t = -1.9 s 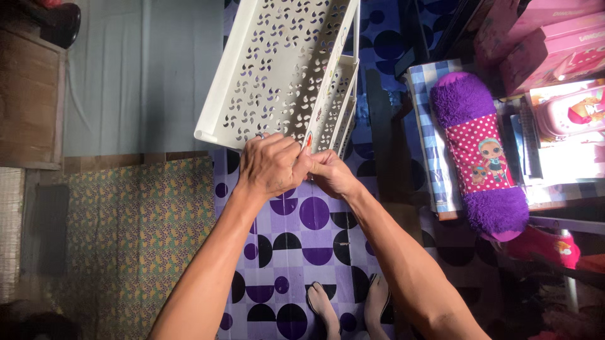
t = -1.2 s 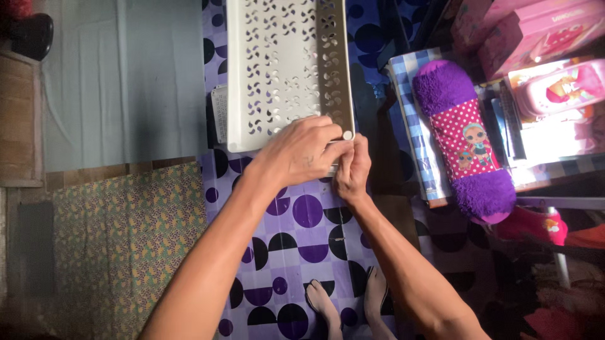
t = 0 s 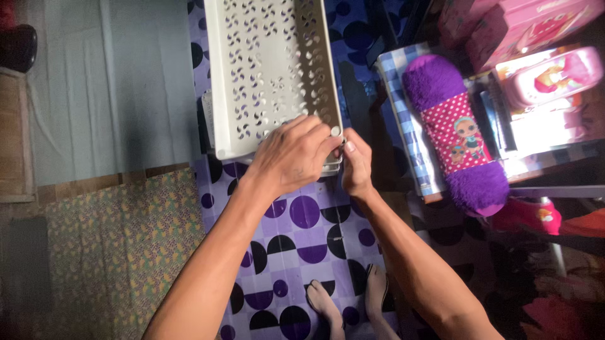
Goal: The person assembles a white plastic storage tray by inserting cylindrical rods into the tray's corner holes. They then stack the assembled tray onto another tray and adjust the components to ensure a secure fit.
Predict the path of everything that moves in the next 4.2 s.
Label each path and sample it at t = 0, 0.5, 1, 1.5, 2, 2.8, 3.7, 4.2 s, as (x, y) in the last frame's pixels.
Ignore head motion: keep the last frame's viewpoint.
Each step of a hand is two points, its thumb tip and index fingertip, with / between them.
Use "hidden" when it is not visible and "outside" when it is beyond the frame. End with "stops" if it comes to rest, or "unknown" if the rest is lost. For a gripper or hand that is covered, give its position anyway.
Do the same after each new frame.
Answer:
white plastic tiered tray rack: (272, 72) (277, 70) (319, 82) (298, 105) (273, 101) (276, 125) (265, 114) (268, 113)
left hand: (333, 140)/(323, 145) (347, 150)/(336, 147) (329, 172)/(332, 165) (357, 115)/(347, 104) (316, 130)/(315, 119) (330, 66)/(329, 57) (346, 30)/(336, 27) (348, 33)/(346, 31)
right hand: (350, 144)/(335, 149) (365, 142)/(343, 151) (387, 133)/(369, 129) (368, 150)/(359, 161) (354, 79)/(345, 81) (353, 46)/(344, 45) (324, 54)/(326, 47) (323, 66)/(325, 70)

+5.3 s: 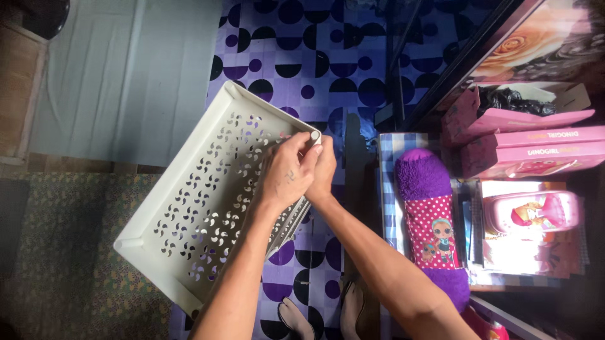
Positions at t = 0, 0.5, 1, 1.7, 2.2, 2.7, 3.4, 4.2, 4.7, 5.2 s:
white plastic tiered tray rack: (217, 195) (217, 196) (218, 198) (219, 194) (216, 197) (213, 191) (211, 193) (208, 183) stops
left hand: (316, 146)/(314, 140) (315, 148)/(314, 141) (316, 146)/(314, 140) (318, 149)/(315, 143) (315, 151)/(315, 143) (315, 151)/(314, 144) (313, 154)/(310, 148) (313, 157)/(301, 154) (315, 149)/(304, 154) (318, 146)/(306, 147)
right hand: (297, 148)/(309, 147) (296, 152)/(298, 153) (303, 139)/(302, 143) (303, 146)/(304, 141) (309, 132)/(304, 143) (296, 152)/(298, 151) (319, 151)/(300, 150) (318, 150)/(307, 156) (308, 153)/(306, 157) (313, 147)/(303, 149)

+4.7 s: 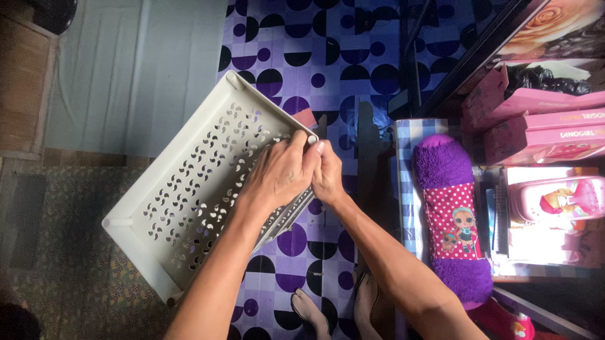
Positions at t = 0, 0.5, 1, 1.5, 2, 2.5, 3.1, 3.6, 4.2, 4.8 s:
left hand: (317, 145)/(307, 150) (319, 141)/(309, 143) (317, 142)/(308, 143) (316, 140)/(307, 145) (315, 140)/(305, 144) (309, 160)/(297, 148) (308, 163)/(294, 153) (307, 161)/(296, 153) (311, 154)/(307, 151) (307, 159)/(300, 150)

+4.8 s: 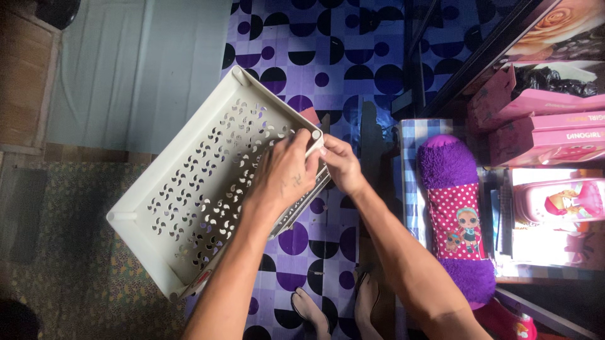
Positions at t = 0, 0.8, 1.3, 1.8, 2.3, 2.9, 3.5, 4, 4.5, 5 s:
white plastic tiered tray rack: (214, 179) (213, 185) (213, 186) (213, 182) (212, 182) (222, 187) (223, 168) (211, 167) (213, 166) (217, 138)
left hand: (314, 153)/(307, 144) (318, 154)/(298, 156) (317, 153)/(300, 149) (316, 152)/(299, 147) (312, 156)/(303, 140) (299, 186)/(309, 162) (294, 212)/(297, 195) (300, 201)/(290, 166) (305, 165)/(302, 136) (298, 170)/(307, 151)
right hand: (323, 150)/(312, 148) (323, 143)/(309, 153) (324, 141)/(320, 155) (324, 140)/(315, 153) (326, 136)/(308, 148) (308, 132)/(303, 143) (325, 137)/(318, 146) (306, 120)/(294, 112) (311, 139)/(303, 127) (318, 150)/(312, 143)

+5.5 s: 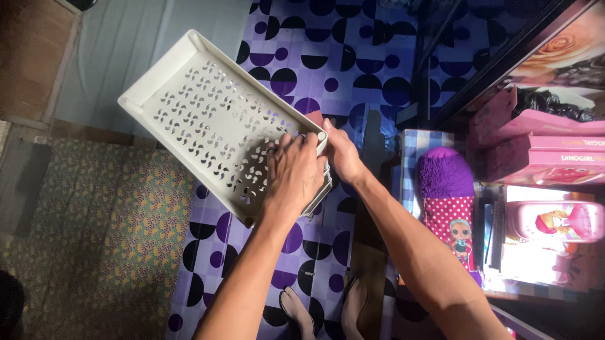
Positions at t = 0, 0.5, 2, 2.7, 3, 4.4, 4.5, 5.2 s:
white plastic tiered tray rack: (224, 128) (225, 115) (223, 120) (222, 122) (221, 124) stops
right hand: (328, 120)/(308, 143) (331, 137)/(323, 142) (316, 138)/(314, 144) (313, 138)/(316, 142) (317, 145)/(314, 144) (305, 149)/(305, 150) (306, 155)/(303, 155) (304, 151)/(306, 150)

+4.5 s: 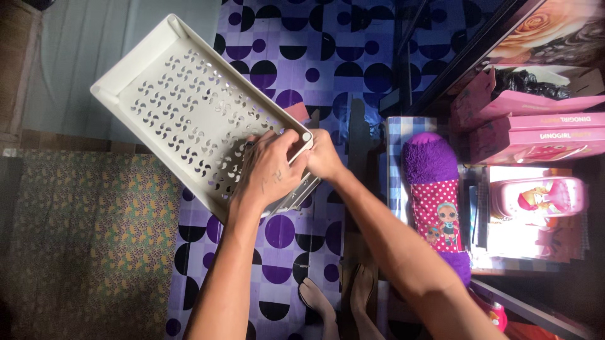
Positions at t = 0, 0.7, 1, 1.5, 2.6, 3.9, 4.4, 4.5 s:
white plastic tiered tray rack: (202, 121) (207, 120) (209, 123) (221, 118) (222, 113) (218, 113) (220, 103) (219, 104)
left hand: (307, 151)/(302, 142) (308, 152)/(301, 138) (307, 151)/(302, 139) (316, 149)/(310, 137) (314, 149)/(312, 148) (311, 153)/(300, 142) stops
right hand: (293, 148)/(291, 148) (292, 144)/(294, 143) (290, 150)/(295, 148) (300, 150)/(303, 147) (327, 142)/(307, 146) (316, 131)/(307, 147) (319, 139)/(305, 141) (319, 142)/(306, 141)

